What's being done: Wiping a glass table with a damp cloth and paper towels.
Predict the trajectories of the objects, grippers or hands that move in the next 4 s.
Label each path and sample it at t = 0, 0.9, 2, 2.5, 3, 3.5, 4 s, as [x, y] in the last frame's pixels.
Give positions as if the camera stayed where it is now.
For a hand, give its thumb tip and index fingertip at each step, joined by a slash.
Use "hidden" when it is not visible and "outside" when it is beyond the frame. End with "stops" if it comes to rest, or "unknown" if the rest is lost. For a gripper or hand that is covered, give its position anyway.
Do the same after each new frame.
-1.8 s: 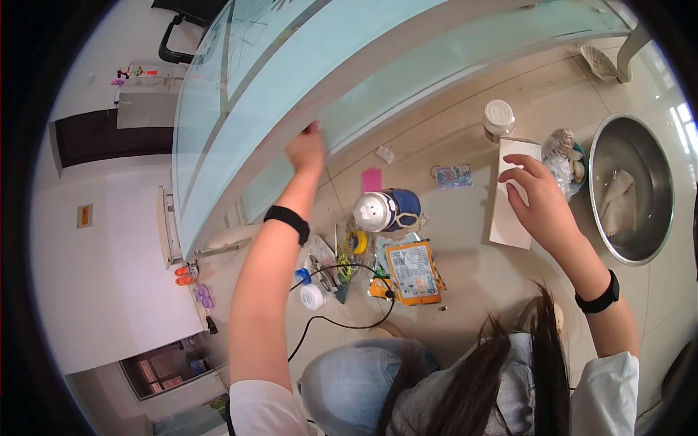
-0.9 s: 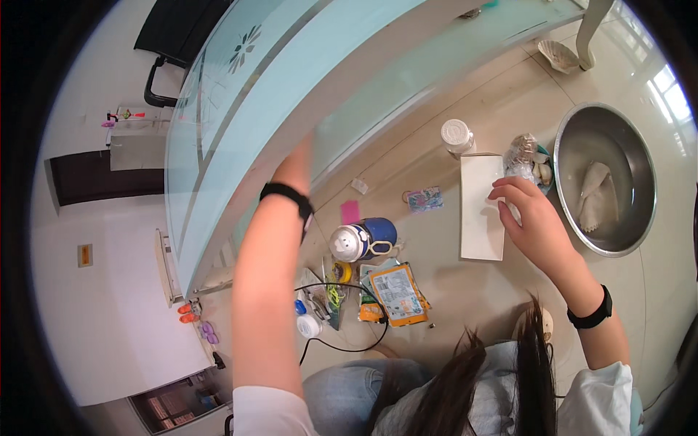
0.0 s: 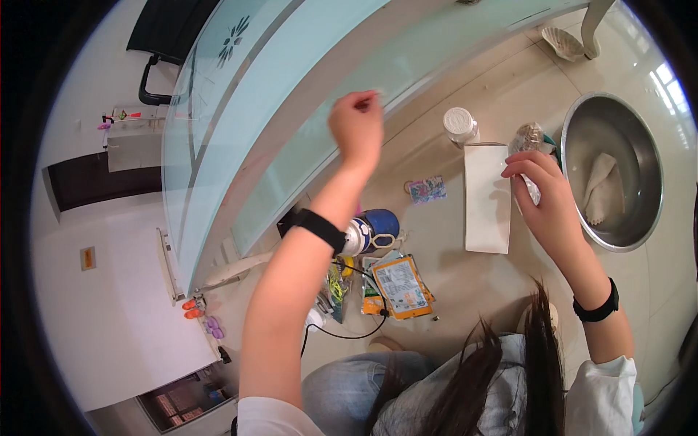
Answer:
small crumpled paper wad: [377, 94] [429, 104] [444, 212] stops
white paper towel sheet: hidden hidden hidden hidden [367, 188] [551, 44] [436, 48]
left hand: [372, 94]/[369, 95] [417, 112]/[424, 101] unknown
right hand: [522, 180]/[516, 176] [540, 195]/[535, 188] unknown

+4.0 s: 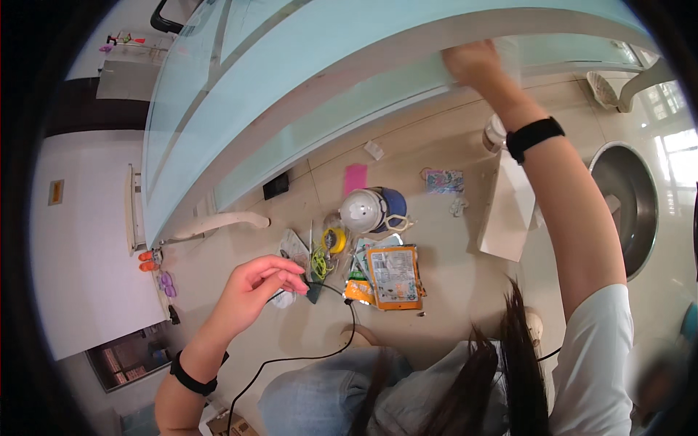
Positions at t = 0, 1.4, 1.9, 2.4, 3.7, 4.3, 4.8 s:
white paper towel sheet: [499, 52] hidden [392, 118] [308, 167] [505, 59] [382, 108] [455, 111]
left hand: [286, 274]/[300, 273] [261, 255]/[274, 253] [267, 250]/[281, 247] [267, 241]/[281, 231] [286, 199]/[303, 190] [362, 122]/[361, 90] [465, 104]/[453, 60]
right hand: [439, 44]/[453, 28] [461, 42]/[457, 29] [339, 136]/[343, 98] [296, 145]/[301, 149] [493, 48]/[497, 34] [380, 144]/[401, 73] [446, 137]/[443, 61]

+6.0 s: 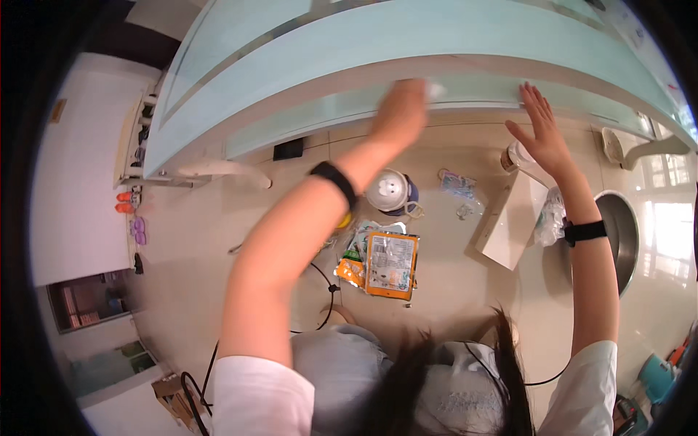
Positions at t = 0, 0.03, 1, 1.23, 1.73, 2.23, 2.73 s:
white paper towel sheet: [433, 92] [443, 90] [235, 136] [221, 150] [222, 137] [230, 142] [279, 130]
left hand: [402, 93]/[404, 87] [424, 91]/[426, 82] [244, 138]/[236, 132] [239, 151]/[232, 149] [220, 136]/[219, 129] [236, 148]/[236, 146] [264, 131]/[268, 125]
right hand: [510, 122]/[522, 85] [508, 121]/[521, 84] [527, 117]/[530, 88] [522, 118]/[527, 87] [525, 117]/[528, 90] [516, 122]/[527, 90] unknown

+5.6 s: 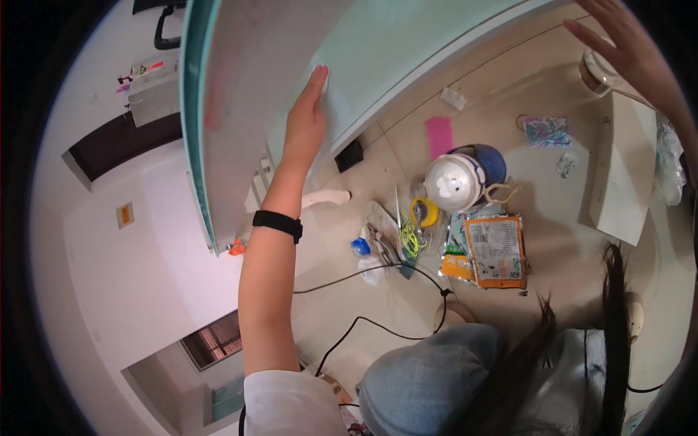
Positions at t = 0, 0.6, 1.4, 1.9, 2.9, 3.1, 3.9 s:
left hand: [315, 100]/[319, 69] [330, 41]/[324, 29] outside outside outside outside outside

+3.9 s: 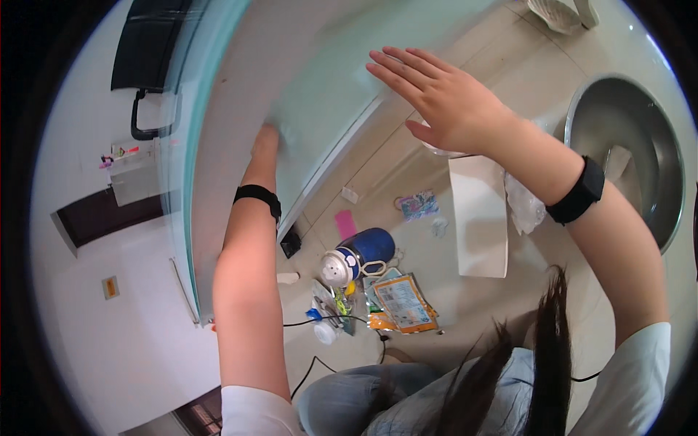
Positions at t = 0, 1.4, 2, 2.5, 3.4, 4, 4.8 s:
white paper towel sheet: hidden [260, 111] [252, 118] [270, 103] [272, 111] [268, 105] [275, 107]
left hand: [264, 118]/[258, 104] [258, 111]/[259, 103] [247, 120]/[248, 110] [266, 101]/[262, 101] [271, 104]/[264, 105] [272, 100]/[264, 101] [277, 100]/[270, 99]

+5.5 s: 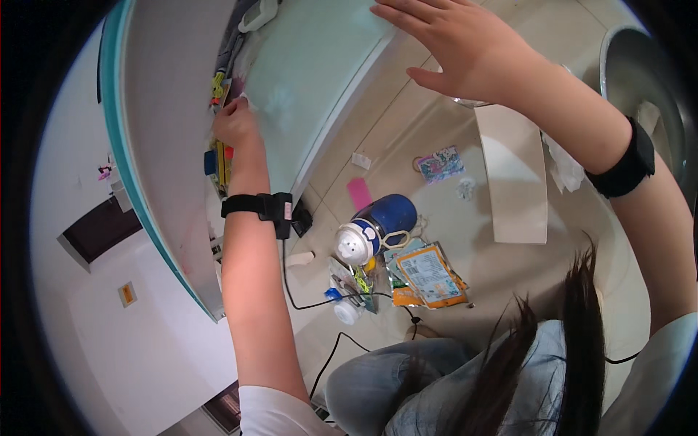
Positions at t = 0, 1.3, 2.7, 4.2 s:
left hand: [241, 92]/[240, 95] [239, 85]/[235, 89] [191, 121]/[181, 125] [290, 35]/[281, 40]
right hand: [418, 63]/outside [411, 66]/outside [385, 60]/outside [322, 170]/[342, 139]

